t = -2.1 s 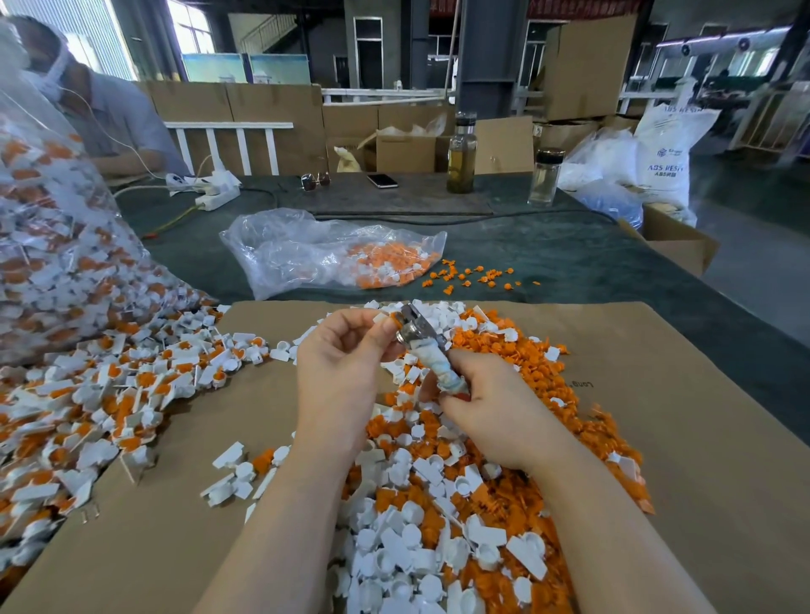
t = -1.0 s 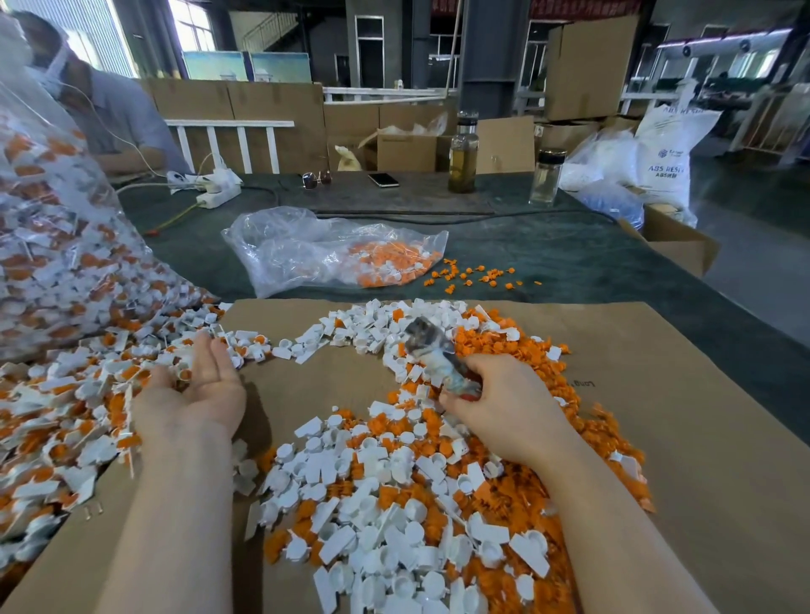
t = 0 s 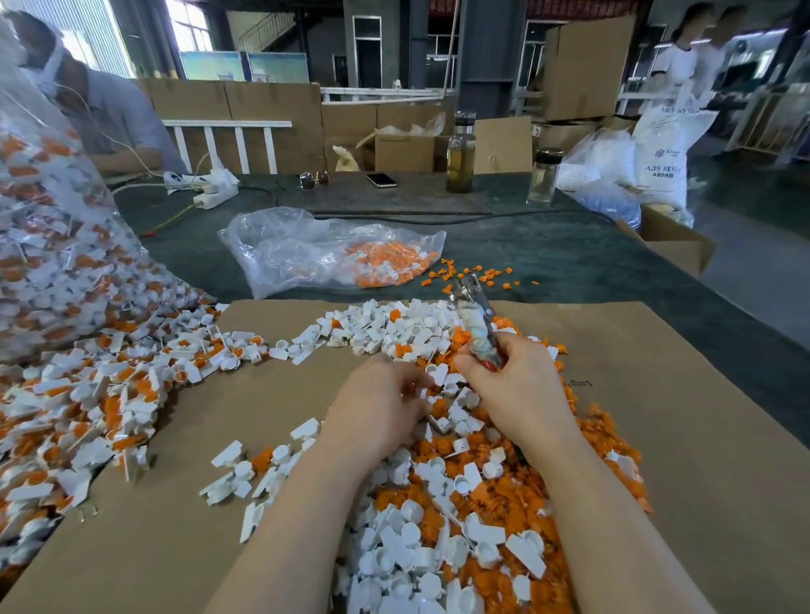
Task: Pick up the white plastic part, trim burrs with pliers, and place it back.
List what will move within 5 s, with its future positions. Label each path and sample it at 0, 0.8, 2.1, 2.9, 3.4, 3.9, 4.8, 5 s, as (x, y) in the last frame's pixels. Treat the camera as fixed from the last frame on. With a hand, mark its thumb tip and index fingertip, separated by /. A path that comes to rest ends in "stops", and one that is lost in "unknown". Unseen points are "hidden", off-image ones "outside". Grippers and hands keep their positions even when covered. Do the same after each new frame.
metal pliers with taped handle: (477, 322) (485, 308) (478, 308) (472, 311) (467, 311) (453, 318) (436, 349) (434, 350)
white plastic part: hidden (414, 348) (428, 337) (431, 335) (433, 340) (417, 337) (388, 318) (387, 319)
small orange plastic insert: hidden (455, 339) (447, 333) (446, 334) (445, 336) (431, 339) (402, 319) (400, 320)
left hand: (427, 394)/(434, 374) (408, 362)/(431, 331) (439, 347)/(432, 344) (441, 345)/(433, 341) (440, 345)/(437, 345) (427, 333)/(419, 342) (396, 323)/(399, 326) (396, 324)/(397, 326)
right hand: (459, 348)/(464, 355) (458, 336)/(456, 330) (450, 337)/(460, 330) (444, 340)/(457, 338) (443, 342)/(458, 344) (437, 358)/(439, 346) (433, 393)/(429, 390) (435, 392)/(427, 390)

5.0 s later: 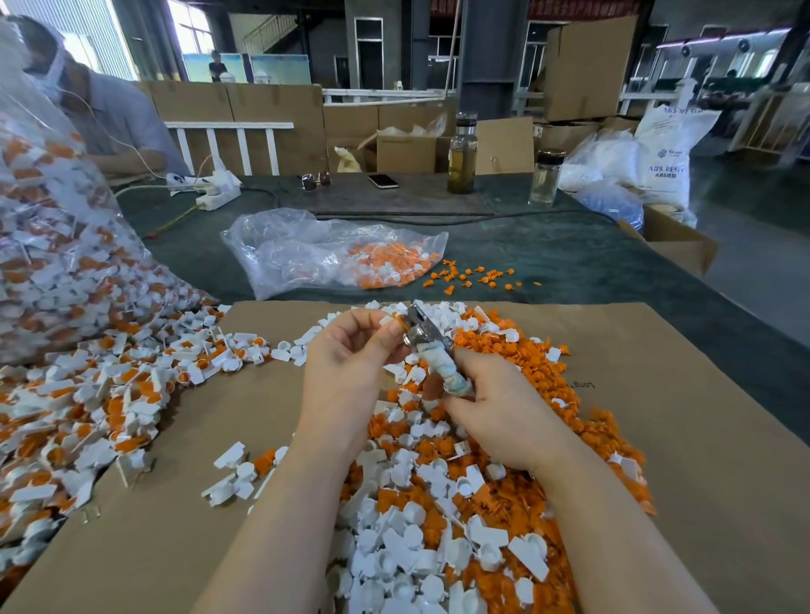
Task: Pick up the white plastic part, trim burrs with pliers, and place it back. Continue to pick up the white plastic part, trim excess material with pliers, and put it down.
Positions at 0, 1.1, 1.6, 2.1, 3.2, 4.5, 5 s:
metal pliers with taped handle: (435, 351) (441, 362) (432, 371) (452, 345) (464, 327) (466, 315) (470, 314)
white plastic part: hidden hidden hidden hidden (415, 368) (420, 341) (435, 340)
small orange plastic insert: hidden hidden hidden hidden (444, 359) (437, 345) (449, 339)
right hand: (437, 393)/(429, 391) (435, 388)/(453, 387) (434, 399)/(451, 394) (437, 370)/(459, 370) (442, 359)/(455, 346) (440, 348)/(449, 330) (443, 346)/(458, 341)

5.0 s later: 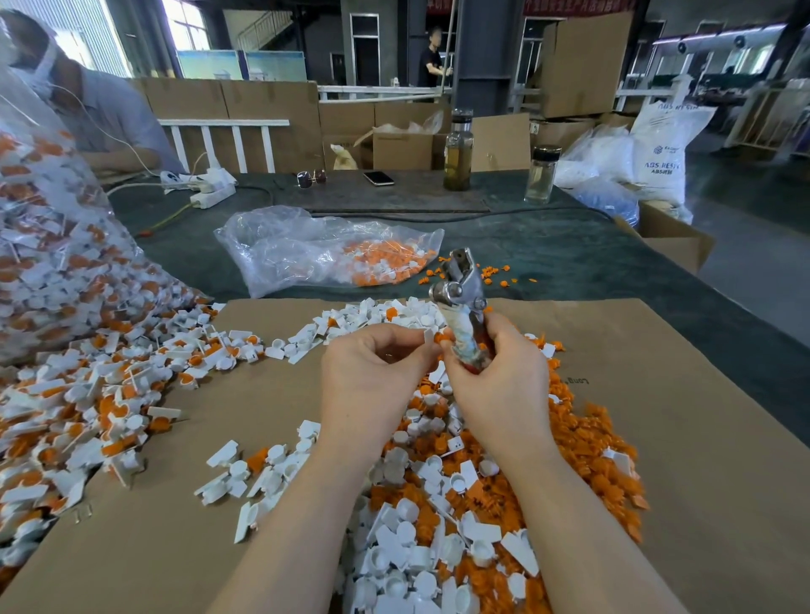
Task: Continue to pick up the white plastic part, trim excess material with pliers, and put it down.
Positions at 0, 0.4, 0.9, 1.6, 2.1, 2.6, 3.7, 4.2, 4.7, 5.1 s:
metal pliers with taped handle: (463, 310) (460, 312) (452, 315) (462, 313) (463, 312) (434, 347) (456, 335) (434, 368) (431, 370) (457, 337)
white plastic part: (429, 337) (431, 340) (421, 339) (410, 331) (424, 336) (381, 312) (219, 356) hidden hidden hidden
small orange plastic insert: (443, 335) (444, 336) (435, 339) (421, 332) (434, 336) (394, 315) hidden hidden hidden hidden
left hand: (437, 341)/(432, 337) (438, 346)/(439, 342) (435, 334)/(429, 342) (421, 331)/(410, 331) (434, 336)/(426, 339) (392, 319)/(385, 318) (214, 357)/(227, 347) (242, 326)/(251, 321) (385, 372)/(393, 364) (414, 393)/(413, 380)
right hand: (437, 342)/(452, 338) (440, 343)/(449, 339) (435, 349)/(441, 347) (437, 337)/(442, 340) (435, 336)/(444, 343) (415, 390)/(424, 381) (447, 365)/(465, 375) (434, 395)/(449, 389) (428, 398)/(448, 392) (440, 364)/(466, 358)

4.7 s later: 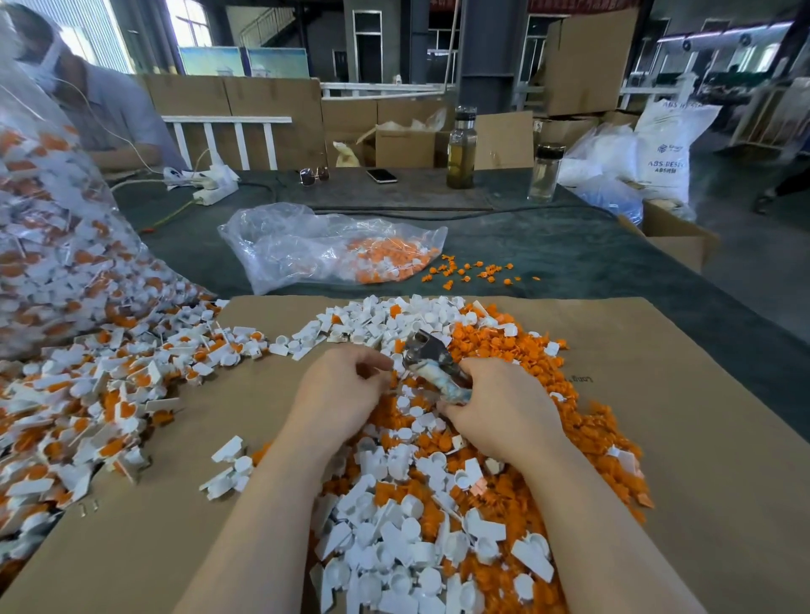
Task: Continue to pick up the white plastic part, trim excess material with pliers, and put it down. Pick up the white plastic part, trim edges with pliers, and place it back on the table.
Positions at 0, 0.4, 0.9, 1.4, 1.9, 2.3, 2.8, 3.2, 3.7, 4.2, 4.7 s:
metal pliers with taped handle: (435, 367) (461, 334) (464, 331) (468, 318) (468, 312) (468, 311) (473, 309) (465, 312) stops
white plastic part: hidden hidden hidden (408, 350) (420, 338) (431, 345) (430, 334) (432, 335) (419, 331) (412, 328) (427, 334)
small orange plastic insert: hidden hidden hidden (445, 351) (439, 339) (441, 337) (446, 332) (446, 334) (432, 333) (424, 330) (439, 335)
left hand: (389, 369)/(398, 361) (418, 390)/(417, 377) (419, 398)/(415, 397) (420, 362)/(420, 341) (426, 348)/(420, 337) (431, 345)/(422, 343) (438, 346)/(430, 344) (443, 346)/(432, 342) (427, 329)/(419, 337) (421, 330)/(413, 335) (432, 334)/(428, 341)
right hand: (433, 395)/(452, 389) (445, 361)/(470, 355) (447, 357)/(465, 346) (449, 346)/(459, 348) (442, 339)/(452, 332) (442, 338)/(458, 334) (443, 335)/(459, 329) (443, 341)/(456, 339) (442, 351)/(445, 339) (441, 344)/(445, 340) (439, 336)/(448, 335)

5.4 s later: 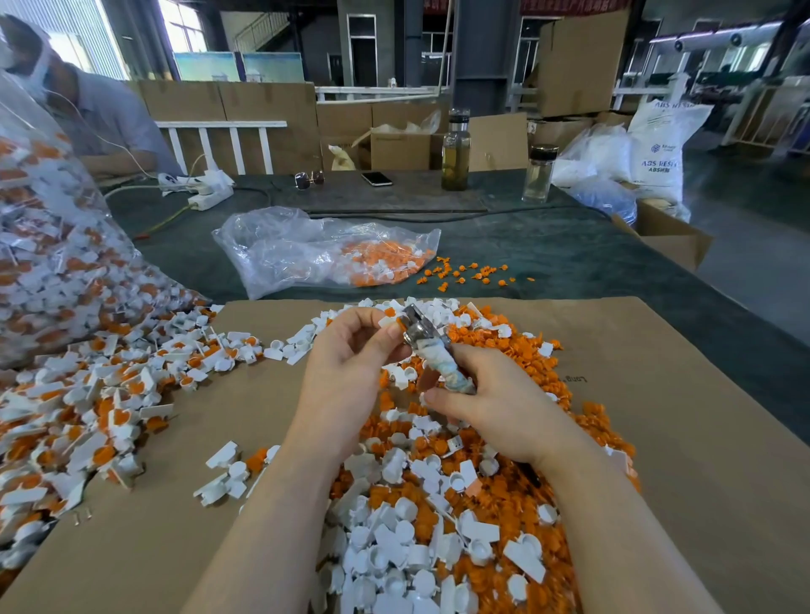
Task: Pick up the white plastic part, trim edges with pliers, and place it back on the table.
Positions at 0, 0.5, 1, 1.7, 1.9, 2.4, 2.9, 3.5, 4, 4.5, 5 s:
metal pliers with taped handle: (435, 351) (432, 352) (443, 344) (454, 344) (451, 345) (448, 343) (458, 324) (472, 316) stops
white plastic part: (386, 320) (384, 322) (266, 340) hidden hidden hidden hidden hidden hidden hidden hidden
small orange plastic insert: hidden hidden hidden hidden hidden hidden (425, 355) (451, 334) stops
left hand: (394, 326)/(399, 329) (390, 327)/(397, 333) (264, 341)/(270, 335) (355, 334)/(355, 333) (420, 392)/(424, 390) (408, 367)/(426, 367) (416, 357)/(416, 350) (432, 419)/(433, 412) (432, 397)/(428, 396) (368, 373)/(376, 374) (391, 374)/(375, 383)
right hand: (416, 391)/(424, 381) (432, 388)/(428, 389) (435, 376)/(445, 378) (454, 372)/(473, 382) (451, 372)/(472, 381) (438, 368)/(463, 380) (433, 352)/(443, 356) (450, 341)/(457, 345) (454, 344)/(458, 333) (453, 340)/(461, 325) (453, 342)/(458, 326)

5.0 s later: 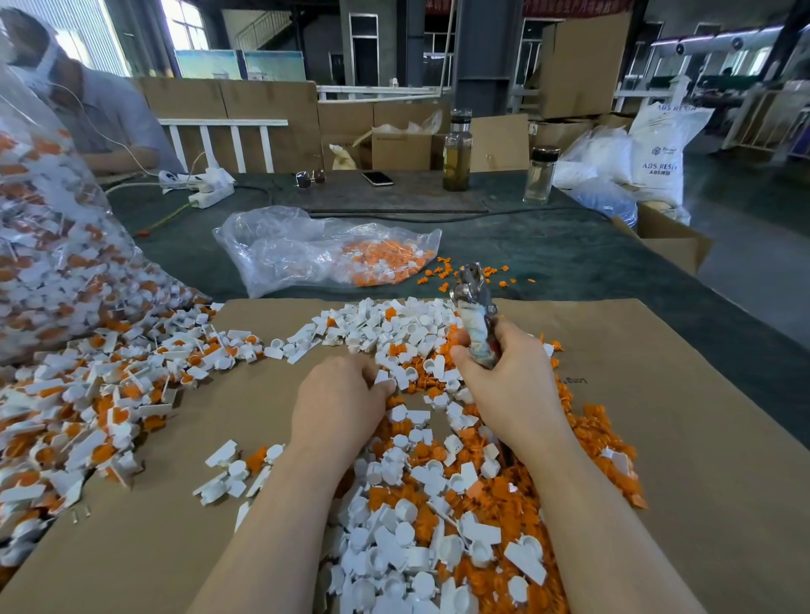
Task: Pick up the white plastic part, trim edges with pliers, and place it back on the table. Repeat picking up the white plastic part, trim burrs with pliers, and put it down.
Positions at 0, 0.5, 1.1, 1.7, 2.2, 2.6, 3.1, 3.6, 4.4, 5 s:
metal pliers with taped handle: (475, 317) (467, 314) (480, 309) (474, 313) (459, 320) (457, 330) (468, 314) (469, 316) (430, 347) (429, 345)
white plastic part: (383, 377) (416, 339) (427, 334) (435, 342) (426, 342) (404, 324) (425, 334) (420, 331) (386, 315) (385, 312)
small orange plastic insert: (453, 333) (435, 339) (445, 331) (449, 336) (440, 342) (415, 324) (435, 335) (432, 333) (399, 318) (398, 315)
left hand: (391, 374)/(376, 382) (425, 348)/(415, 345) (435, 341)/(429, 342) (442, 347)/(441, 354) (440, 336)/(426, 350) (410, 326)/(406, 332) (428, 334)/(422, 344) (423, 330)/(418, 339) (394, 320)/(395, 326) (394, 318)/(396, 324)
right hand: (454, 343)/(460, 326) (439, 339)/(449, 329) (447, 331)/(462, 327) (445, 339)/(455, 335) (437, 350)/(447, 350) (432, 368)/(436, 358) (437, 334)/(445, 337) (436, 336)/(443, 342) (412, 381)/(414, 380) (413, 384)/(415, 377)

